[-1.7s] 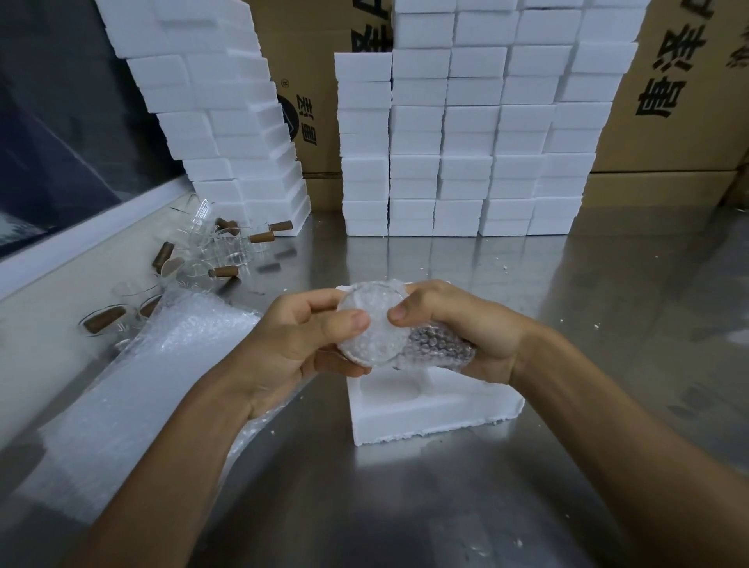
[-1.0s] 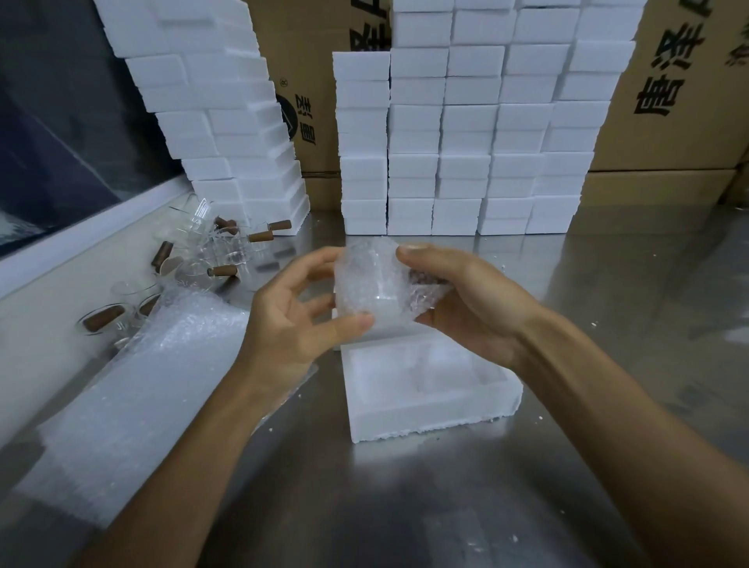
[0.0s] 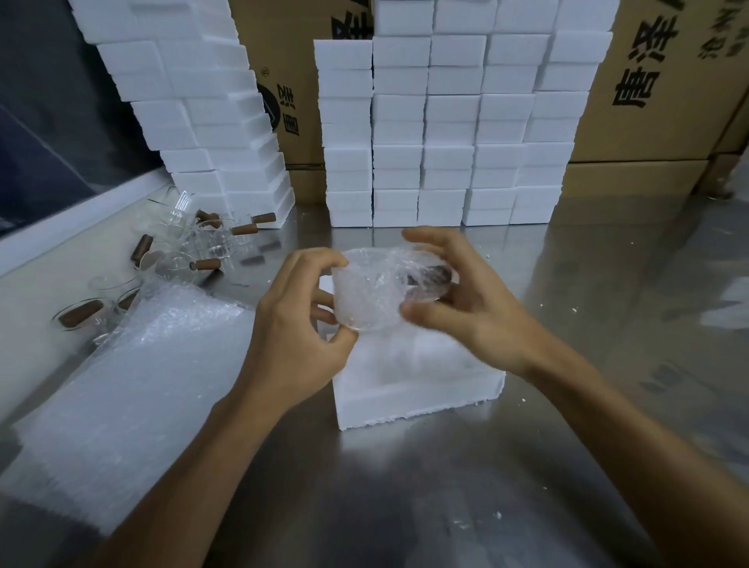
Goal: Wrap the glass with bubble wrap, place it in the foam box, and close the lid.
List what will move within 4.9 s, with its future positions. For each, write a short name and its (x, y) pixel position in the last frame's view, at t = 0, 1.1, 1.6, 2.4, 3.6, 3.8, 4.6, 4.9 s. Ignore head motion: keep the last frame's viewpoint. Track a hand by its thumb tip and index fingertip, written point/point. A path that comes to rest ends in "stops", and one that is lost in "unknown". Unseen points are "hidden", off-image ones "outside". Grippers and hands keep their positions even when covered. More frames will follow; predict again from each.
bubble-wrapped glass with wooden handle: (377, 289) (374, 331) (364, 335) (364, 333) hidden hidden hidden hidden
white foam box base: (415, 377) (415, 377) (415, 377) (415, 377) (415, 377) (415, 377) (385, 388) (385, 389)
white foam box lid: (329, 288) (329, 288) (329, 288) (329, 288) (389, 312) (392, 319) (385, 324) (384, 324)
left hand: (366, 326)/(345, 263) (371, 359)/(362, 301) (382, 368)/(355, 299) (379, 360)/(356, 301) (317, 271)/(319, 259) (335, 286)/(333, 278) (330, 290)/(317, 290) (330, 291)/(317, 291)
right hand: (397, 308)/(401, 244) (403, 333)/(405, 312) (402, 337)/(397, 323) (421, 313)/(420, 293) (466, 290)/(455, 286) (465, 296)/(453, 295) (453, 297)/(433, 293) (450, 301)/(433, 295)

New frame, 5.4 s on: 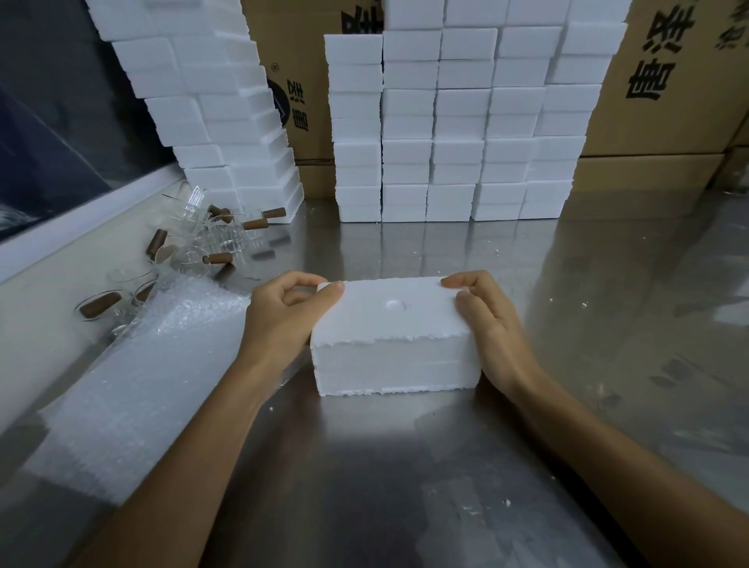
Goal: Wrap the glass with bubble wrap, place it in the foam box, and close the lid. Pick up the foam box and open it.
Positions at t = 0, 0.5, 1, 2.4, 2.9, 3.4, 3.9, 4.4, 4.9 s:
white foam box base: (398, 377) (392, 376) (384, 308) hidden hidden (353, 17) stops
white foam box lid: (394, 317) (396, 317) (403, 260) hidden hidden outside stops
left hand: (344, 286)/(331, 286) (339, 278)/(313, 326) (337, 242)/(296, 271) unknown
right hand: (461, 293)/(443, 290) (449, 377)/(440, 294) (427, 333)/(455, 261) unknown

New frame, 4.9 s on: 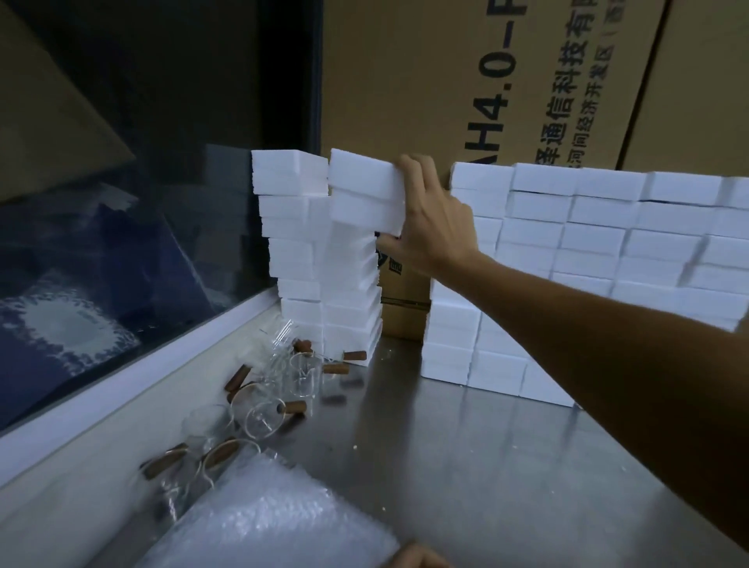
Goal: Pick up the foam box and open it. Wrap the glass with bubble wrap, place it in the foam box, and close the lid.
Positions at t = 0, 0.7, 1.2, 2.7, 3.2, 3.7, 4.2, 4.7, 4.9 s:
white foam box base: hidden (501, 562) outside outside stops
glass cup with wooden handle: (259, 411) (259, 411) (259, 411) (259, 411) (259, 411) (259, 411) (261, 407) (273, 400) (291, 393)

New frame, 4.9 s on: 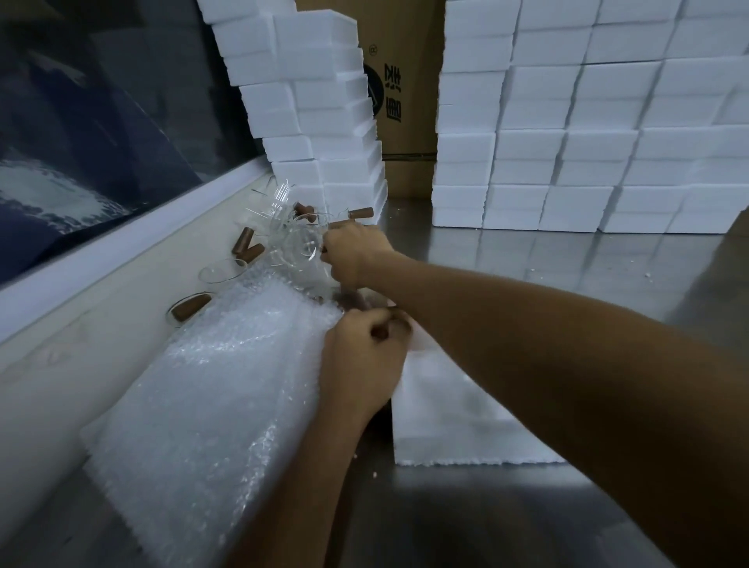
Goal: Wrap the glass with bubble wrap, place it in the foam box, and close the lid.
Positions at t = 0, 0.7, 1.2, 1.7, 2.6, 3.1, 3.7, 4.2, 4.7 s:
glass cup with wooden handle: (298, 244) (457, 272) (491, 278) (478, 282) (514, 265) (517, 262) (546, 246) (560, 226) (574, 262)
bubble wrap sheet: (208, 408) (208, 408) (208, 408) (208, 408) (236, 403) (260, 392) (284, 362) (344, 199) (316, 256)
left hand: (401, 317)/(410, 332) (387, 298)/(403, 299) (482, 312)/(420, 216) (464, 313)/(410, 222) (297, 335)/(281, 341) (273, 306)/(297, 312) (285, 289)/(283, 249) (364, 240)/(388, 195) (372, 305)/(378, 218)
right hand: (328, 251)/(329, 246) (485, 243)/(491, 289) (511, 242)/(506, 281) (456, 325)/(439, 231) (501, 304)/(493, 243) (490, 313)/(510, 257) (493, 285)/(498, 255) (520, 214)/(525, 244) (534, 214)/(521, 268)

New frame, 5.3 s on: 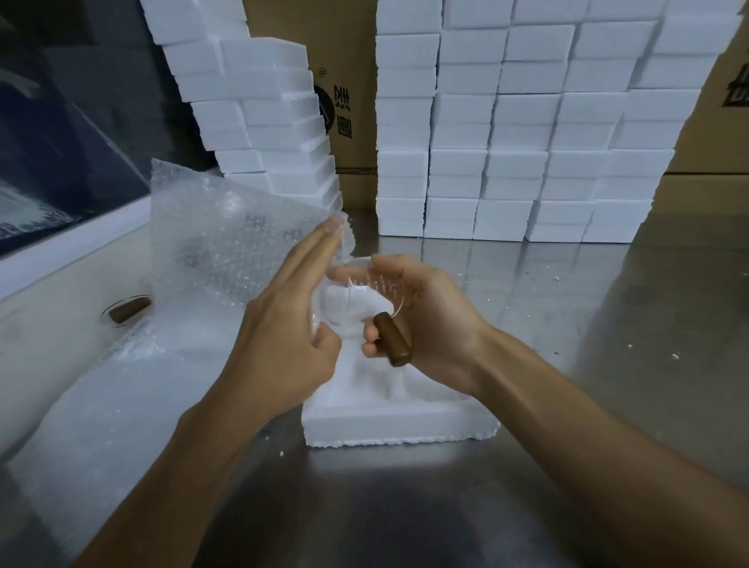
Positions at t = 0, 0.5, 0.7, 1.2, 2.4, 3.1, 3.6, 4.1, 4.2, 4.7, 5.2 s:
glass cup with wooden handle: (360, 295) (373, 278) (356, 295) (363, 275) (378, 246) (374, 253) (345, 266) (323, 282) (319, 283) (316, 286) (269, 285)
bubble wrap sheet: (234, 252) (228, 259) (255, 253) (268, 250) (366, 250) (386, 257) (381, 276) (378, 293) (375, 294) (379, 293) (317, 236)
left hand: (334, 328)/(340, 221) (321, 314)/(330, 228) (335, 320)/(345, 228) (340, 324)/(352, 223) (395, 354)/(456, 255) (250, 255)/(244, 240) (320, 254)/(320, 236) (340, 262)/(328, 242) (324, 261)/(322, 240) (333, 271)/(321, 242) (274, 247)/(281, 236)
right hand: (362, 265)/(324, 283) (400, 247)/(333, 280) (382, 261)/(313, 283) (395, 257)/(341, 276) (388, 268)/(365, 250) (373, 234)/(356, 245) unknown

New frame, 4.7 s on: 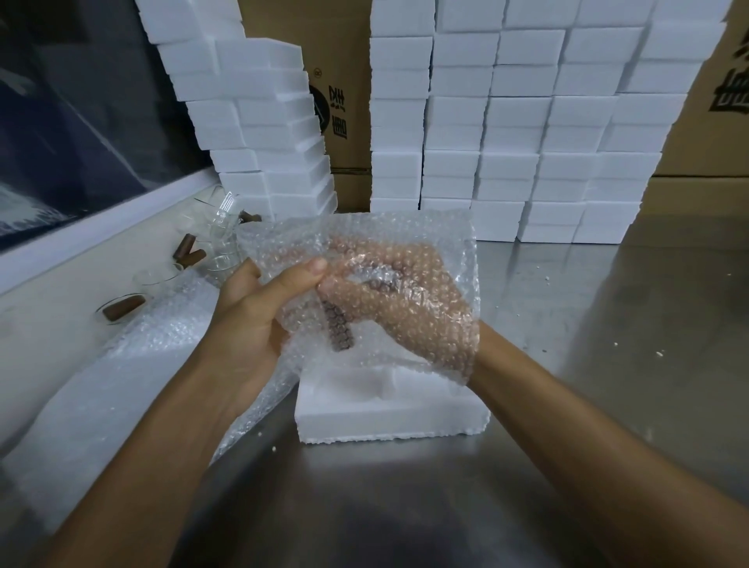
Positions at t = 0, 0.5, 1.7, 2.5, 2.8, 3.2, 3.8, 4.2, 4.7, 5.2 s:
glass cup with wooden handle: (308, 285) (262, 283) (328, 282) (308, 304) (316, 307) (321, 303) (338, 293) (348, 291) (354, 285) (353, 282)
bubble wrap sheet: (367, 290) (311, 235) (353, 219) (316, 241) (306, 257) (311, 260) (330, 273) (347, 282) (357, 282) (359, 272)
left hand: (324, 269)/(313, 241) (267, 246)/(274, 235) (323, 274)/(315, 257) (323, 274)/(323, 258) (321, 287)/(333, 254) (319, 297)/(328, 246) (327, 277)/(334, 248) (323, 293)/(307, 287) (322, 290)/(327, 278) (382, 293)/(360, 334)
right hand: (398, 332)/(405, 335) (387, 232)/(383, 190) (376, 243)/(370, 250) (374, 245)/(387, 207) (354, 263)/(354, 237) (355, 253)/(377, 315) (380, 253)/(384, 301) (384, 258)/(391, 297) (386, 242)/(403, 280) (377, 241)/(396, 281)

